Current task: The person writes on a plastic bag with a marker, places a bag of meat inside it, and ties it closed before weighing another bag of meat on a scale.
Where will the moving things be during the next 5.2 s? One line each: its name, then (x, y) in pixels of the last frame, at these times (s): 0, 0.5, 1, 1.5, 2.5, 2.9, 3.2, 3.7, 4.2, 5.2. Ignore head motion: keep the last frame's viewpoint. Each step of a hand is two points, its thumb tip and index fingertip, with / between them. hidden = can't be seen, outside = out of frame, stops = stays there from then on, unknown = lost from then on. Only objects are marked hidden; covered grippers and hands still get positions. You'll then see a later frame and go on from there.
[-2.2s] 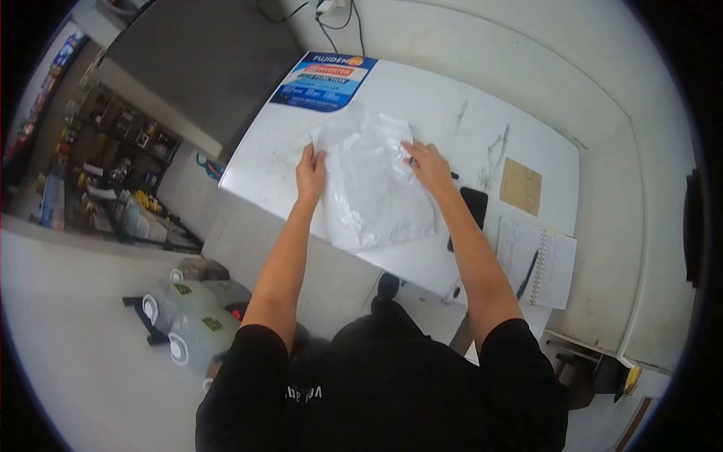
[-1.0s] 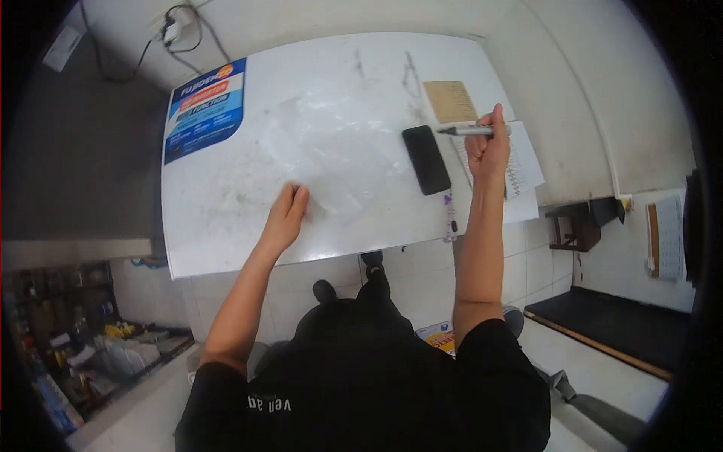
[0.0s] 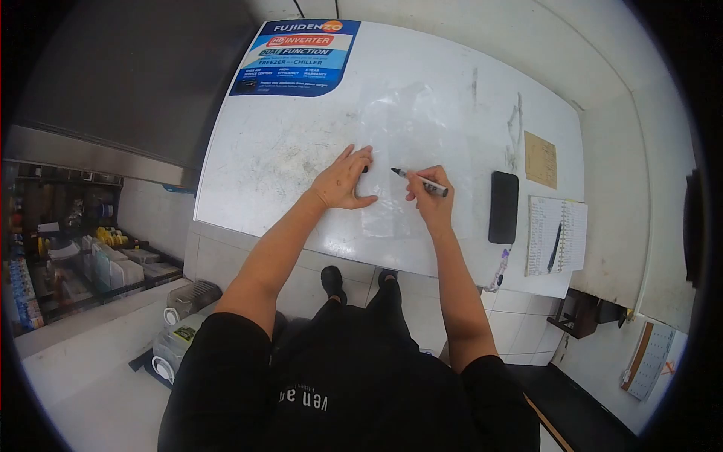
silver marker with black tip: (420, 181) (404, 189) (400, 188) (403, 184) (411, 192) (417, 198) (417, 185) (423, 191) (431, 195) (448, 186)
right hand: (410, 171)/(418, 179) (392, 176)/(401, 183) (388, 177)/(398, 186) (388, 173)/(398, 180) (401, 181)/(410, 190) (404, 187)/(414, 194) (406, 174)/(414, 182) (413, 180)/(419, 188) (422, 182)/(429, 190) (443, 175)/(447, 186)

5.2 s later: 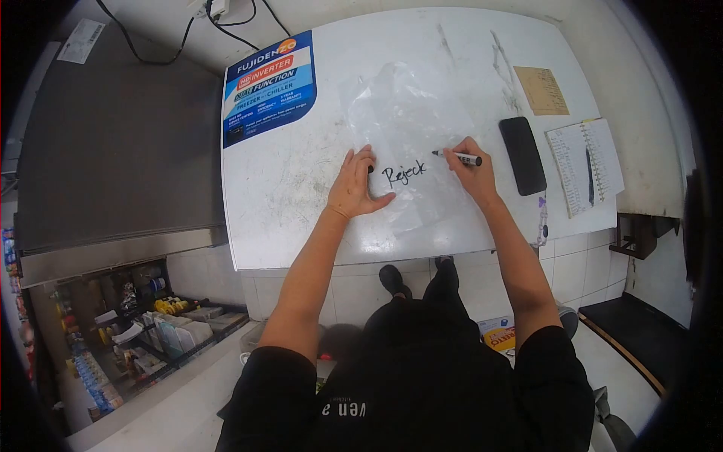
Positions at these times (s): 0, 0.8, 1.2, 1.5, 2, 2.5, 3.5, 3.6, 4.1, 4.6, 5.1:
silver marker with black tip: (459, 157) (470, 160) (472, 159) (473, 162) (475, 158) (482, 157) (492, 152) (495, 156) (497, 151) (501, 150) (504, 148)
right hand: (448, 148)/(457, 158) (456, 150)/(467, 157) (459, 150)/(470, 157) (460, 154)/(472, 160) (462, 150)/(472, 157) (472, 148)/(482, 155) (481, 144)/(490, 151) (480, 146)/(490, 153) (485, 143)/(495, 150) (488, 139)/(499, 146) (491, 138)/(501, 143)

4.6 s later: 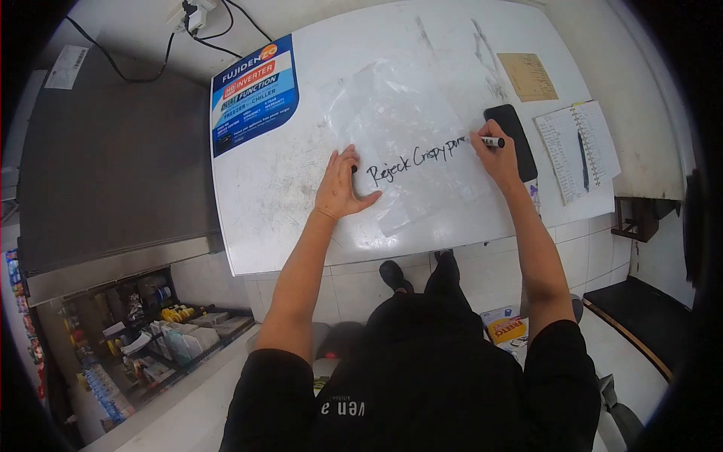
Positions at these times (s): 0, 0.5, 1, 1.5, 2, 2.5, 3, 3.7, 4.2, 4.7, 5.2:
silver marker with black tip: (486, 141) (489, 139) (458, 174) (457, 188) (428, 185) (446, 186) (457, 180) (452, 181) (447, 180) (459, 174) (465, 176)
right hand: (472, 131)/(483, 137) (474, 130)/(486, 134) (445, 166)/(455, 167) (443, 184)/(453, 184) (414, 181)/(428, 181) (433, 180)/(447, 181) (443, 176)/(452, 177) (439, 178)/(448, 176) (434, 175)/(446, 175) (443, 170)/(455, 172) (453, 173)/(462, 171)

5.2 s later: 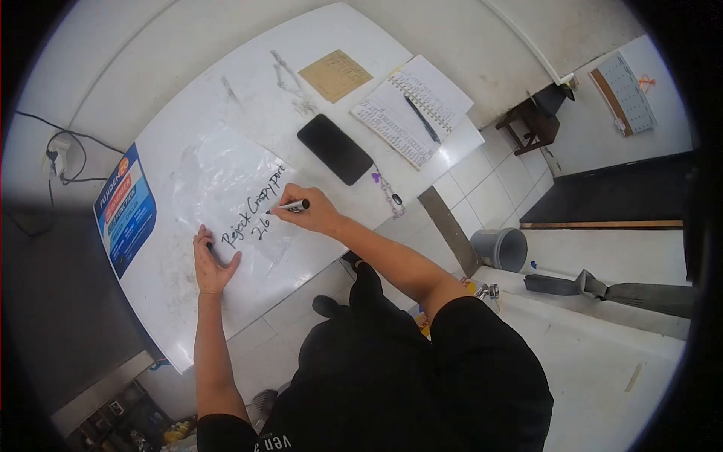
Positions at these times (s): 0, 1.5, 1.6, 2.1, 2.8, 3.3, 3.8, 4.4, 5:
silver marker with black tip: (289, 207) (289, 207) (285, 203) (288, 202) (296, 195) (303, 200) (256, 204) (310, 182) (318, 94)
black marker cap: (209, 245) (210, 245) (210, 245) (209, 246) (209, 245) (209, 245) (218, 227) hidden hidden
right hand: (276, 211)/(286, 203) (275, 208)/(287, 205) (271, 205)/(284, 201) (274, 203)/(287, 198) (280, 194)/(293, 191) (287, 200)/(300, 197) (254, 193)/(253, 194) (302, 171)/(313, 177) (344, 120)/(349, 83)

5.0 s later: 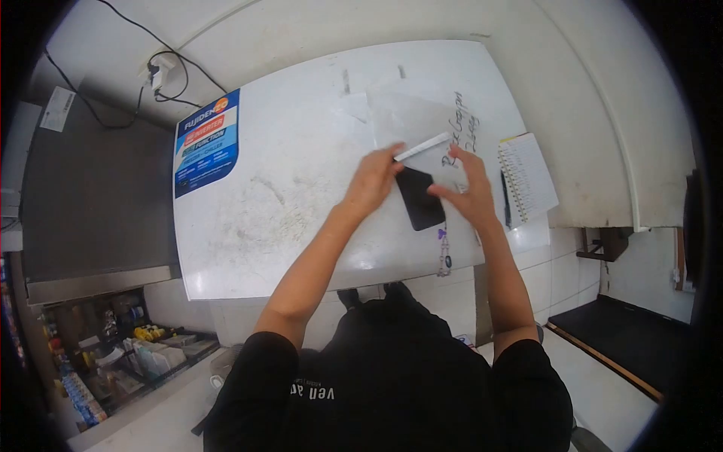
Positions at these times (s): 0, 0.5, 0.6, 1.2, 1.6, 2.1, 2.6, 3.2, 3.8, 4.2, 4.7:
clear plastic bag: (424, 133) (429, 109) (427, 112) (247, 262) (317, 229) (314, 202) (296, 216) (296, 216) (372, 175) (365, 193) (286, 226)
silver marker with black tip: (423, 147) (309, 167) (298, 173) (176, 307) (237, 216) (254, 176) (324, 194) (430, 141) (373, 202) (359, 235) (332, 253)
black marker cap: hidden hidden hidden hidden hidden hidden hidden (283, 220) (334, 162) (336, 174) (276, 227)
left hand: (398, 161)/(400, 142) (322, 177)/(330, 187) (312, 184)/(321, 193) (192, 297)/(203, 285) (243, 230)/(249, 224) (262, 185)/(276, 189) (313, 204)/(302, 195) (298, 223)/(287, 224) (352, 161)/(341, 161) (341, 179)/(332, 171) (283, 235)/(274, 225)
right hand: (435, 183)/(455, 148) (445, 151)/(441, 136) (439, 144)/(439, 134) (266, 210)/(267, 218) (321, 155)/(327, 149) (363, 131)/(378, 124) (303, 200)/(310, 199) (439, 122)/(421, 127) (399, 196)/(379, 193) (354, 248)/(351, 239) (324, 257)/(322, 252)

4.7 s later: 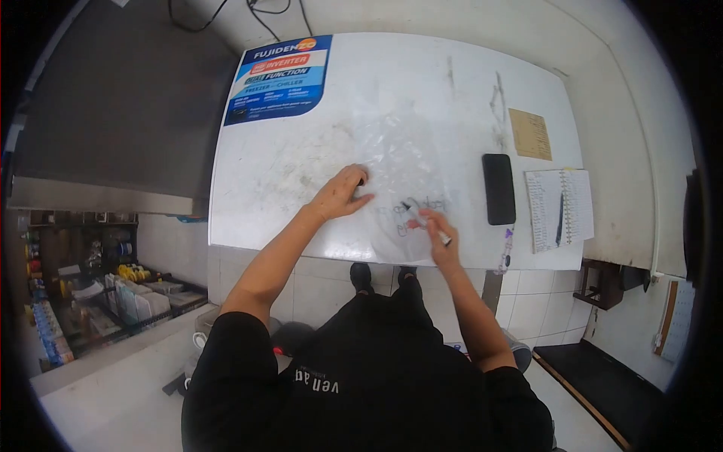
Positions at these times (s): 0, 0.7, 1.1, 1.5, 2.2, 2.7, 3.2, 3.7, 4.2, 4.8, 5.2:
clear plastic bag: (404, 181) (391, 187) (381, 191) (384, 191) (387, 191) (388, 191) (389, 192) (392, 192) (395, 192) (397, 194) hidden
silver marker with black tip: (427, 224) (385, 218) (382, 222) (380, 223) (393, 219) (391, 216) (398, 220) (408, 215) (411, 220) (424, 220) (420, 221)
right hand: (418, 226)/(416, 220) (374, 212)/(382, 210) (369, 218)/(378, 217) (371, 214)/(381, 214) (383, 212)/(393, 213) (381, 210)/(391, 211) (389, 214)/(398, 215) (397, 209)/(407, 210) (400, 215)/(410, 216) (412, 212)/(420, 215) (411, 214)/(420, 216)

